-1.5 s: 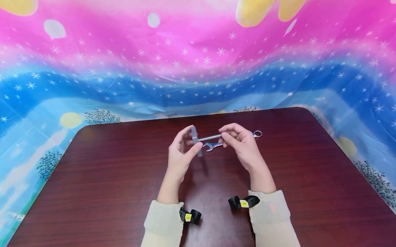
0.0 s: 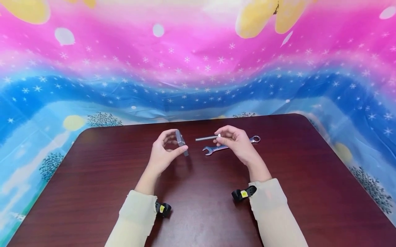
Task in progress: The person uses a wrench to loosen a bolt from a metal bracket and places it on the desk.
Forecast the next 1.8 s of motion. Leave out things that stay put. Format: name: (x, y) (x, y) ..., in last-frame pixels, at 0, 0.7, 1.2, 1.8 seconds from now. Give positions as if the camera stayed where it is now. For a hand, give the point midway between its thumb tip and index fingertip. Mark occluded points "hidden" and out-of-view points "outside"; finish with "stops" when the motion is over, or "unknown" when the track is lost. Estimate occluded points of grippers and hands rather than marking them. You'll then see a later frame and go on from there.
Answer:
long silver bolt: (208, 138) (202, 142) stops
left hand: (184, 138) (186, 144) (187, 144) (179, 146)
right hand: (218, 137) (211, 138) stops

